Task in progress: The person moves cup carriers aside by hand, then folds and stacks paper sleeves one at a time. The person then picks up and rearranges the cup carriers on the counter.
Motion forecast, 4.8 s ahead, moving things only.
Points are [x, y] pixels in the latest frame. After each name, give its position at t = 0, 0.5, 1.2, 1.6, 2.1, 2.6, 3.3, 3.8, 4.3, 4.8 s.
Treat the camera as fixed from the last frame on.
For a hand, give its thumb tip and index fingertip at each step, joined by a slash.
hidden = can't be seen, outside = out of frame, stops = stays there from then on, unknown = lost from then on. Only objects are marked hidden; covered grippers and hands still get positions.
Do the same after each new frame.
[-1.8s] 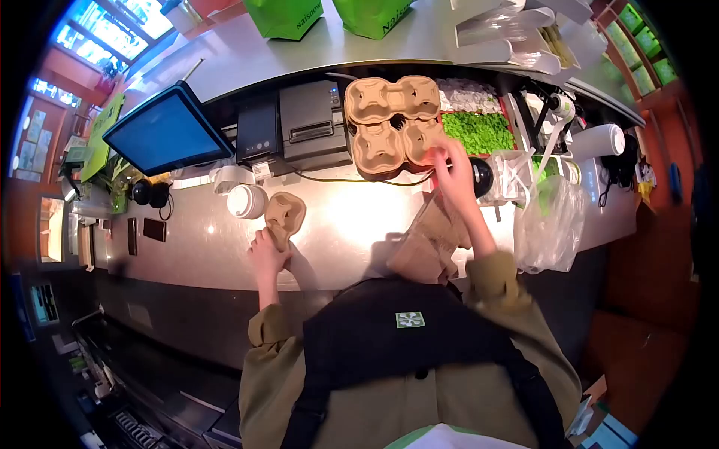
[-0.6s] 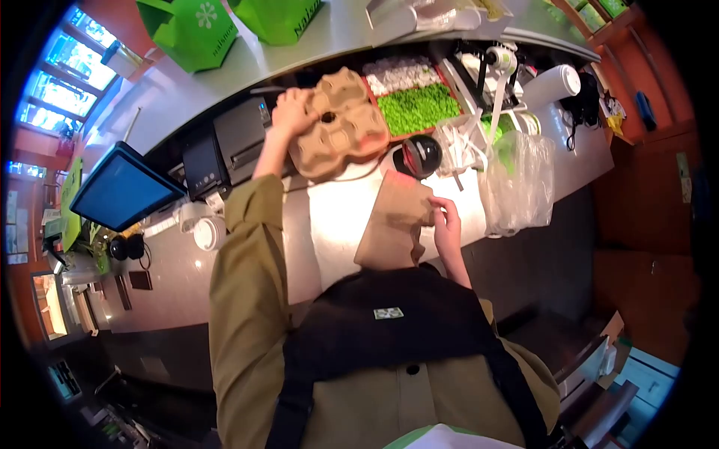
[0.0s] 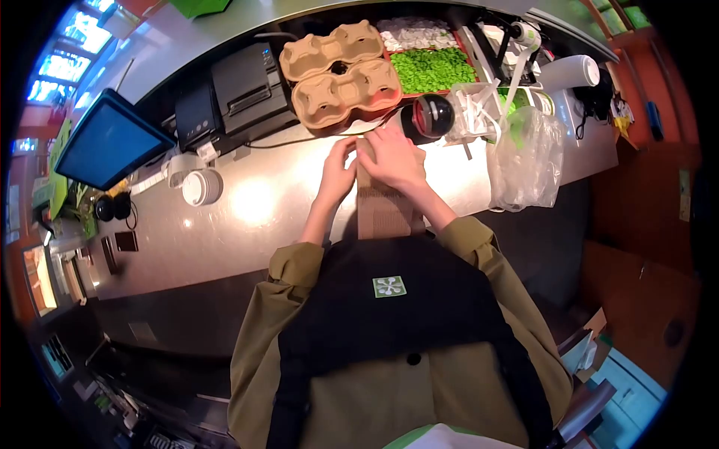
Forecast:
nested stack of brown cup carriers: [388, 193] [371, 191] [362, 187] [363, 189] [363, 190] [361, 191] [376, 199] [382, 200] stops
brown pulp two-cup carrier: hidden hidden hidden hidden hidden hidden [356, 190] [348, 189] [290, 184] [236, 213]
left hand: [358, 155]/[358, 139] [341, 153]/[337, 143] [344, 155]/[339, 144] [340, 158]/[333, 149] [336, 161]/[325, 156] [342, 160]/[338, 147] [356, 242]/[354, 231] [331, 230]/[327, 220] [273, 216]/[271, 210] [362, 242]/[360, 230]
right hand: [363, 150]/[372, 137] [347, 157]/[350, 142] [347, 156]/[350, 143] [345, 158]/[342, 143] [345, 158]/[342, 144] [343, 160]/[336, 143] [372, 144]/[373, 131] stops

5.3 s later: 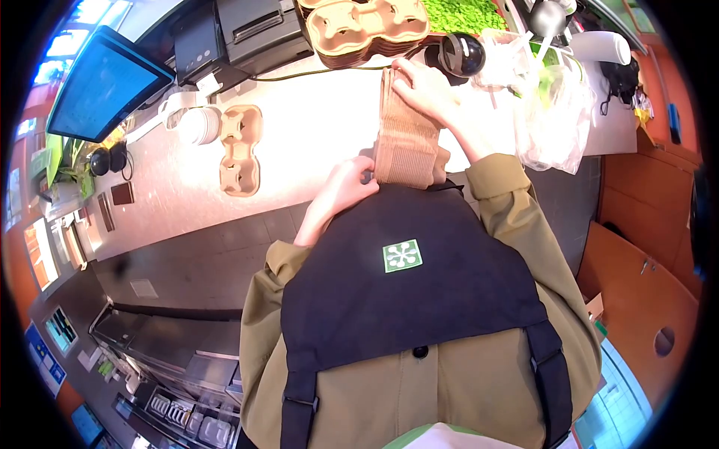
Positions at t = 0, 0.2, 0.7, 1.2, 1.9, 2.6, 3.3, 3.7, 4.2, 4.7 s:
nested stack of brown cup carriers: [409, 129] [408, 130] [409, 130] [410, 130] [408, 129] [411, 130] [405, 131] [401, 135] [400, 142] [240, 232]
brown pulp two-cup carrier: hidden [379, 127] [283, 119] [271, 115] stops
brown pulp two-cup carrier: hidden hidden hidden hidden [383, 127] [369, 123] [306, 134] stops
left hand: [377, 183]/[375, 172] [372, 177]/[369, 170] [259, 163]/[247, 159] [378, 180]/[377, 171] [374, 175]/[367, 170] [334, 159]/[336, 156] [263, 159]/[256, 152] [274, 211]/[234, 204] [286, 272]/[226, 286] [299, 314]/[248, 320]
right hand: [395, 79]/[396, 65] [395, 80]/[395, 64] [393, 82]/[399, 64] [393, 81]/[398, 62] [395, 87]/[400, 64] [396, 88]/[403, 66] [396, 88]/[402, 65] [396, 89]/[400, 66] [380, 75]/[378, 56] [310, 343]/[283, 333]

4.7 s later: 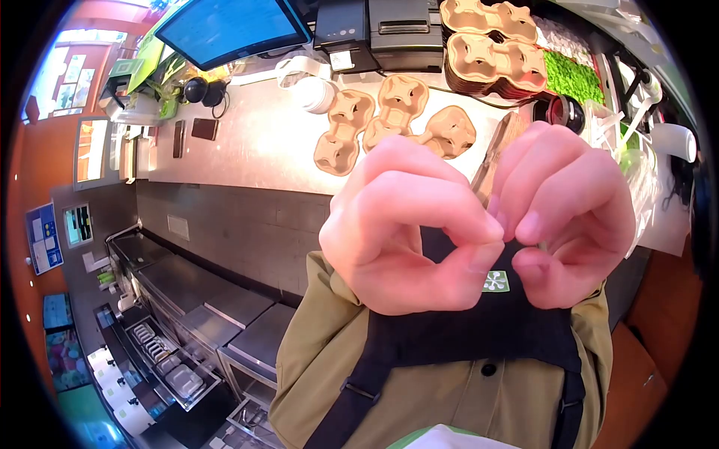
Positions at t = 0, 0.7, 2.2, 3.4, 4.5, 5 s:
left hand: [491, 245]/[481, 222] [496, 228]/[505, 198] [519, 258]/[530, 234] unknown
right hand: [504, 267]/[524, 233] [535, 254]/[543, 243] [538, 276]/[552, 265] unknown

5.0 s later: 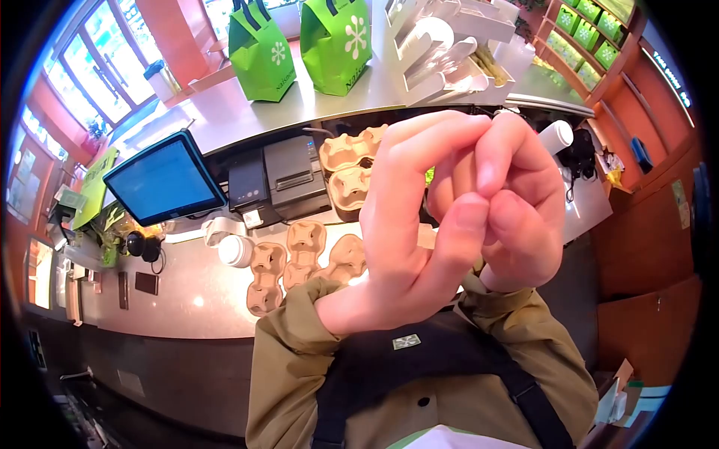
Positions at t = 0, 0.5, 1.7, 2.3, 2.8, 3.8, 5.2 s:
nested stack of brown cup carriers: [427, 238] [427, 238] [427, 238] [427, 238] [410, 235] [417, 201] [396, 203]
left hand: [474, 202]/[460, 122] [491, 216]/[450, 161] [508, 221]/[510, 236] [367, 223]/[362, 219] [370, 223]/[368, 217] [386, 228]/[386, 220] [384, 223]/[383, 217]
right hand: [509, 208]/[469, 175] [501, 232]/[467, 197] [483, 265]/[437, 232] [414, 207]/[411, 208] [403, 221]/[406, 221] [400, 220]/[400, 222] [443, 267]/[423, 240]

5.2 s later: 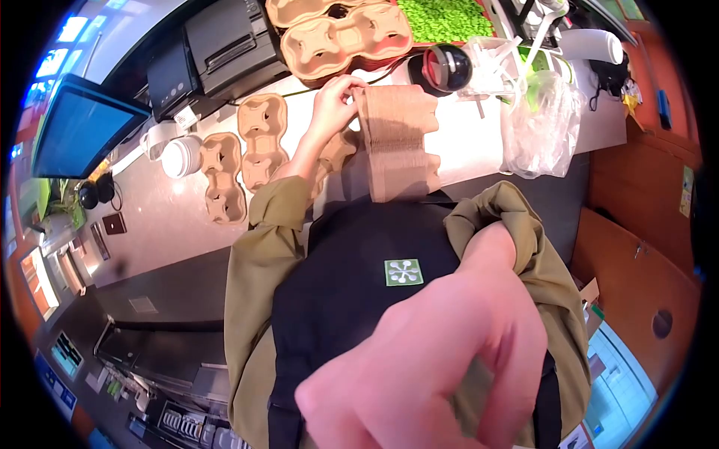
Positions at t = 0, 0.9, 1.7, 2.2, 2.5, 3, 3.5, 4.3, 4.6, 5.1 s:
nested stack of brown cup carriers: [398, 144] [375, 141] [389, 145] [389, 149] [389, 150] [386, 144] [395, 159] [408, 168] stops
brown pulp two-cup carrier: hidden hidden hidden hidden hidden hidden [366, 150] [366, 158] [370, 160] [340, 149]
left hand: [365, 95]/[364, 86] [360, 98]/[362, 86] [342, 112]/[347, 95] [356, 107]/[356, 91] [352, 110]/[353, 95] [340, 101]/[345, 86] [377, 205]/[368, 196] [353, 202]/[352, 194] [379, 211]/[377, 193] [322, 195]/[320, 192]
right hand: outside [373, 95]/[370, 83] [368, 94]/[366, 90] [369, 98]/[365, 88] [369, 102]/[367, 95] [402, 108]/[399, 94] [383, 93]/[385, 78] [381, 192]/[384, 158] stops

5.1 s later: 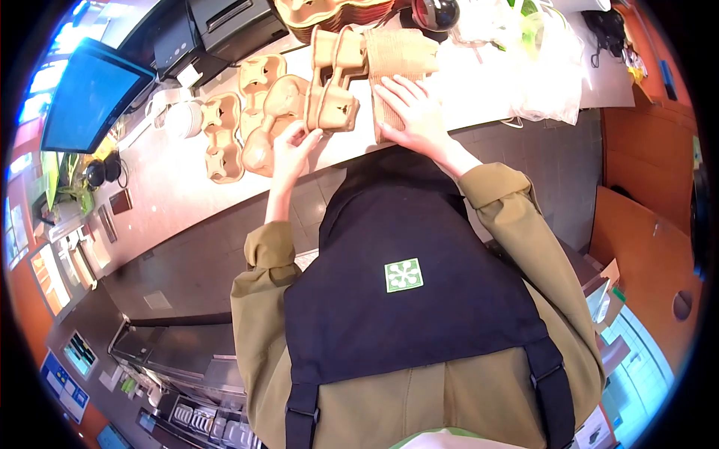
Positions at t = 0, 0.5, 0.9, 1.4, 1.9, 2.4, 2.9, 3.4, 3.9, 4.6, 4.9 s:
nested stack of brown cup carriers: [401, 82] [403, 82] [404, 80] [404, 82] [405, 84] [417, 86] [396, 85] [400, 89] [410, 98] stops
brown pulp two-cup carrier: [334, 81] [321, 85] [321, 81] [321, 81] [321, 81] [321, 81] [321, 81] [321, 81] [283, 112] [312, 72] outside
brown pulp two-cup carrier: hidden hidden hidden [369, 92] [370, 85] [393, 74] [384, 75] [367, 77] [369, 43] outside outside
left hand: [320, 133]/[318, 132] [292, 132]/[272, 119] [380, 143]/[375, 134] [363, 140]/[353, 128] [367, 115]/[360, 120] [390, 76]/[385, 77] [381, 76]/[373, 80] [358, 75]/[355, 73] [299, 90]/[273, 94] [307, 73]/[287, 59] outside
right hand: [382, 123]/[378, 87] [383, 123]/[381, 87] [386, 121]/[382, 87] [388, 122]/[381, 89] [385, 122]/[381, 88] [404, 115]/[403, 80] [410, 112]/[400, 82] [417, 103]/[406, 82] [383, 44]/[372, 49] outside outside

